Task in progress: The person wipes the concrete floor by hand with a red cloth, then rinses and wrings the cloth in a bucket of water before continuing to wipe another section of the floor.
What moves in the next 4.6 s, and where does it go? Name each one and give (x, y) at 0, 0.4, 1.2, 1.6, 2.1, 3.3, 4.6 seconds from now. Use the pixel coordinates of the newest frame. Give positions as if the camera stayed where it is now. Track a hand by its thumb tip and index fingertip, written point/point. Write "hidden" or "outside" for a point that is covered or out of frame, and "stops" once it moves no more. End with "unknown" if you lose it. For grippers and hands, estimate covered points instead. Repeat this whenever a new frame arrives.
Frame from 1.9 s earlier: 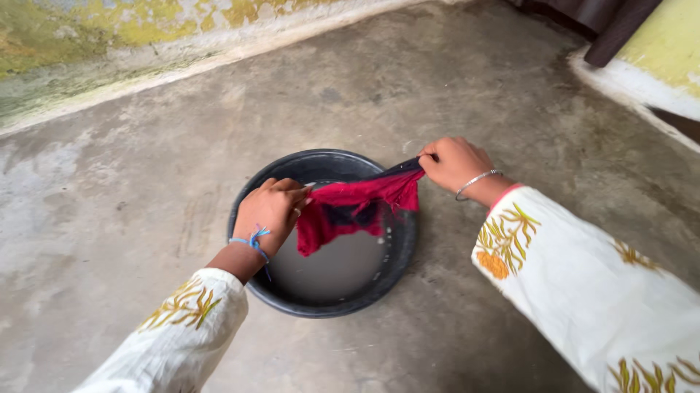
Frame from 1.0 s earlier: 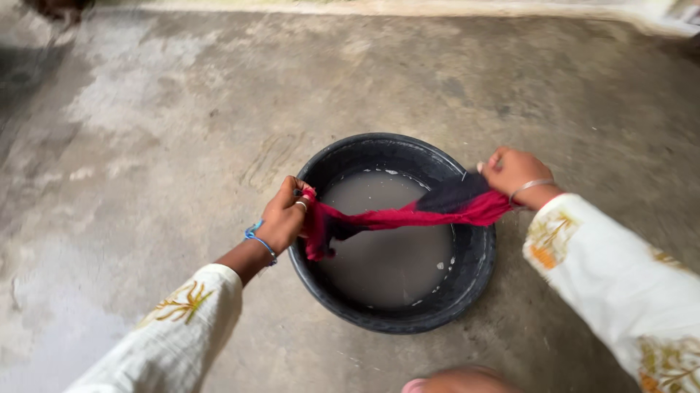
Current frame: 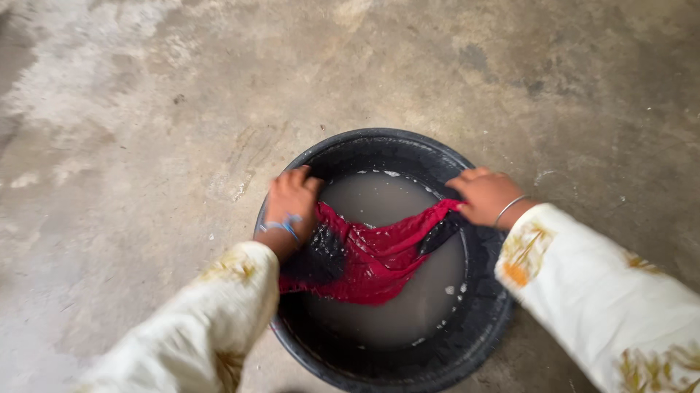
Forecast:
red and black cloth: (369, 255) (363, 247) (381, 248) (376, 247) (381, 257) (338, 252) (390, 218)
left hand: (308, 202)/(317, 179) (356, 272)/(343, 236) (374, 311)/(370, 267) (360, 291)/(359, 249) (351, 311)/(351, 244) (401, 242)/(404, 238) (394, 254)/(387, 218)
right hand: (458, 207)/(452, 187) (385, 258)/(394, 219) (411, 297)/(408, 248) (397, 275)/(397, 240) (422, 282)/(413, 230) (375, 227)/(378, 227) (399, 234)/(403, 202)

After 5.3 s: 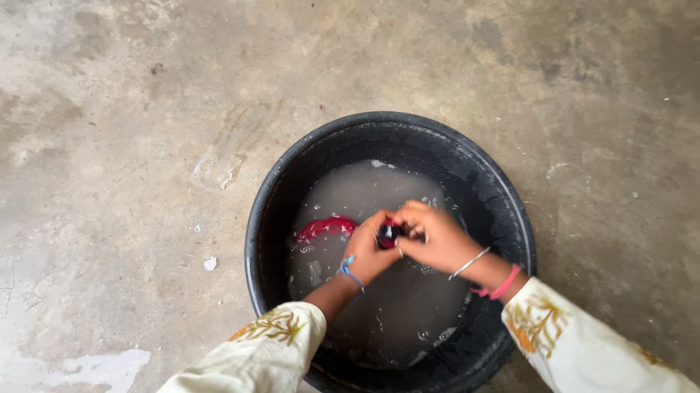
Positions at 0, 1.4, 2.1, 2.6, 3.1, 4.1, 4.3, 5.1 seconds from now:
red and black cloth: (385, 233) (382, 220) (389, 244) (382, 238) (396, 230) (399, 208) (405, 213) (405, 187)
left hand: (408, 248)/(400, 217) (382, 226)/(377, 198) (364, 248)/(372, 235) (378, 260)/(370, 228) (385, 230)/(382, 238) (362, 197)/(366, 203) (393, 198)/(403, 210) (383, 159)/(389, 165)
right hand: (399, 241)/(395, 228) (391, 220)/(393, 202) (388, 253)/(397, 240) (411, 244)/(406, 235) (404, 226)/(403, 216) (450, 187)/(438, 191) (427, 206)/(423, 199) (444, 179)/(439, 176)

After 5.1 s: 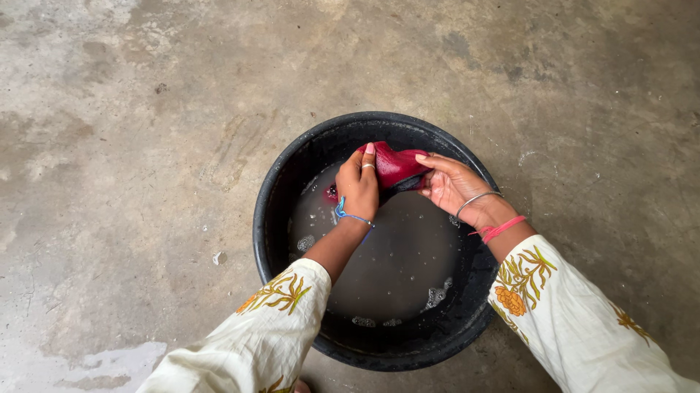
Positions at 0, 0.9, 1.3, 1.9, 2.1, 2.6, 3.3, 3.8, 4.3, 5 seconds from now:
red and black cloth: (390, 168) (390, 192) (377, 160) (411, 176) (389, 198) (379, 205) (389, 225) (404, 170) (391, 211) (370, 207)
left hand: (369, 144)/(375, 151) (373, 130)/(353, 107) (357, 135)/(338, 142) (334, 109)/(339, 137) (352, 160)/(338, 165) (372, 210)/(369, 184) (356, 189)/(350, 195) (378, 115)/(368, 108) (384, 186)/(356, 202) (360, 218)/(356, 197)
right hand: (423, 159)/(419, 158) (415, 180)/(406, 197) (474, 128)/(461, 134) (455, 122)/(450, 131) (431, 158)/(432, 162) (381, 208)/(386, 188) (415, 184)/(420, 188) (444, 126)/(444, 124) (422, 185)/(433, 198) (371, 209)/(374, 177)

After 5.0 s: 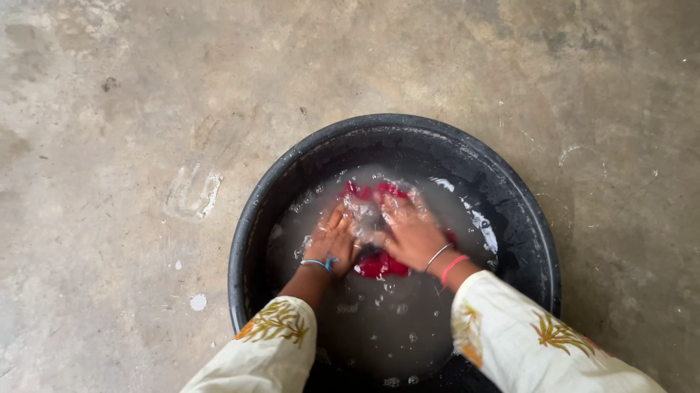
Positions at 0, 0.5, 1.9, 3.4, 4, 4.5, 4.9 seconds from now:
red and black cloth: (374, 229) (394, 243) (387, 254) (380, 243) (380, 249) (373, 262) (390, 231)
left hand: (362, 242)/(357, 214) (390, 220)/(390, 203) (380, 277)/(374, 234) (360, 268)/(352, 230) (368, 275)/(361, 220) (379, 284)/(375, 244) (414, 252)/(408, 236)
right hand: (376, 235)/(379, 194) (393, 220)/(394, 211) (395, 268)/(401, 232) (407, 267)/(402, 227) (390, 272)/(388, 224) (389, 274)/(388, 258) (414, 232)/(410, 224)

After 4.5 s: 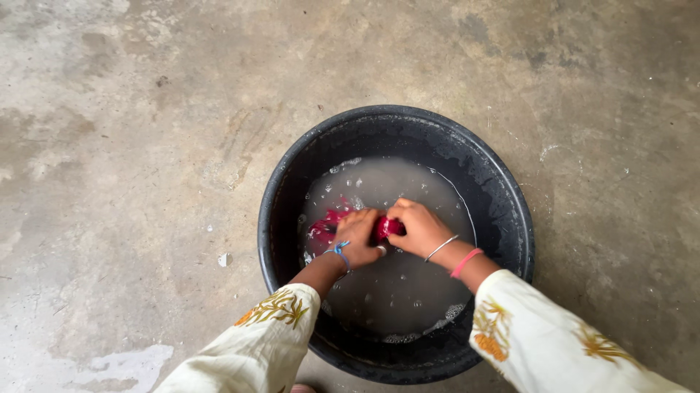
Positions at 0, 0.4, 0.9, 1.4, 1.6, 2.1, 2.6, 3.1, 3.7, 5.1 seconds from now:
red and black cloth: (378, 228) (393, 194) (398, 198) (385, 201) (382, 206) (386, 200) (407, 177) (407, 194) (416, 208) (405, 212)
left hand: (383, 250)/(380, 216) (412, 215)/(408, 204) (385, 214)/(379, 198) (364, 213)/(368, 181) (382, 218)/(374, 184) (391, 217)/(366, 189) (396, 189)/(394, 188) (388, 173)/(397, 172) (404, 208)/(414, 185) (382, 239)/(421, 209)
right hand: (391, 236)/(391, 223) (411, 189)/(409, 183) (422, 186)/(417, 189) (406, 203)/(407, 183) (397, 201)/(401, 180) (404, 207)/(404, 192) (413, 186)/(414, 169) (421, 181)/(405, 182) (414, 224)/(430, 235) (410, 212)/(424, 232)

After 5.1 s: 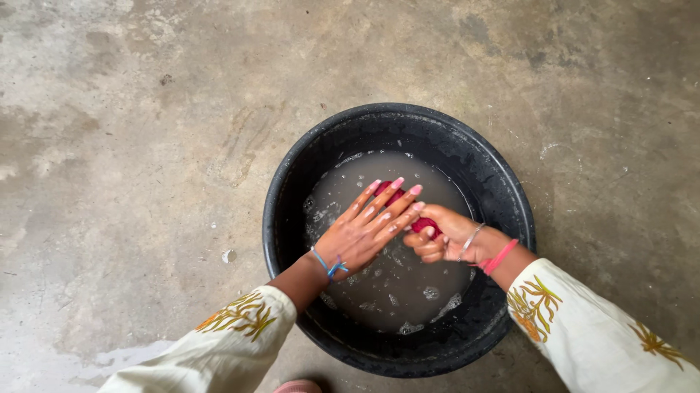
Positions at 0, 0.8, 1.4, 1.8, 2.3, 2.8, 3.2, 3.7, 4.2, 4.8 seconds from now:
red and black cloth: (407, 209) (413, 234) (402, 214) (421, 203) (424, 224) (411, 234) (402, 240) (392, 247) (373, 226) (374, 227)
left hand: (384, 235)/(423, 204) (395, 225)/(397, 217) (384, 219)/(389, 210) (408, 196)/(426, 171) (422, 213)/(429, 204) (395, 245)/(399, 233) (393, 278)/(401, 275) (400, 274)/(393, 263) (382, 250)/(363, 237) (386, 249)/(365, 234)
right hand: (412, 208)/(426, 229) (399, 250)/(414, 252) (409, 214)/(408, 198) (403, 219)/(418, 225) (403, 244)/(431, 245) (401, 248)/(406, 239) (398, 240)/(398, 233) (401, 253)/(402, 234) (456, 191)/(447, 191) (408, 225)/(406, 221)

